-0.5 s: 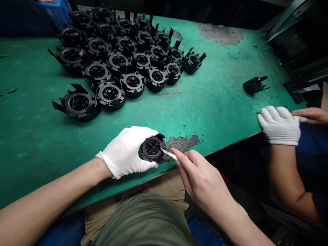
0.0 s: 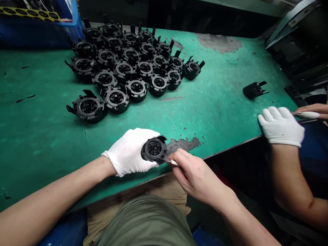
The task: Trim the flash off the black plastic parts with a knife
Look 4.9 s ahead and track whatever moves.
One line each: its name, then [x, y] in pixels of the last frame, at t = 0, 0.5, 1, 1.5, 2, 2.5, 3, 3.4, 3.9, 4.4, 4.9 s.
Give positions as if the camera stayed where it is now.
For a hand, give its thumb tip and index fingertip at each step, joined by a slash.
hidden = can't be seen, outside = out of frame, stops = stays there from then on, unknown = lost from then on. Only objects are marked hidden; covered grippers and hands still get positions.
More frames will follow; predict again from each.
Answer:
round black plastic part: [154, 150] [157, 149] [147, 143] [149, 146] [149, 146] [149, 146] [148, 143] stops
small trimming knife: [173, 162] [186, 150] [171, 145] [165, 143] [165, 145] [165, 146] [166, 149] [162, 151] [162, 150] [162, 147] [171, 138]
left hand: [160, 159]/[155, 151] [150, 156]/[159, 135] [157, 165]/[151, 125] [154, 163]/[155, 129] [155, 160]/[157, 134] [155, 160]/[157, 136] [155, 156]/[154, 131] [157, 159]/[155, 131] [157, 158]/[154, 131] [157, 159]/[154, 131] [155, 158]/[154, 128]
right hand: [175, 163]/[167, 163] [179, 151]/[174, 145] [176, 150]/[168, 140] [169, 146]/[165, 138] [175, 149]/[168, 141] [175, 150]/[168, 144] [175, 152]/[167, 141] [170, 155]/[164, 143] [172, 155]/[164, 146] [174, 152]/[165, 144] [177, 146]/[169, 137]

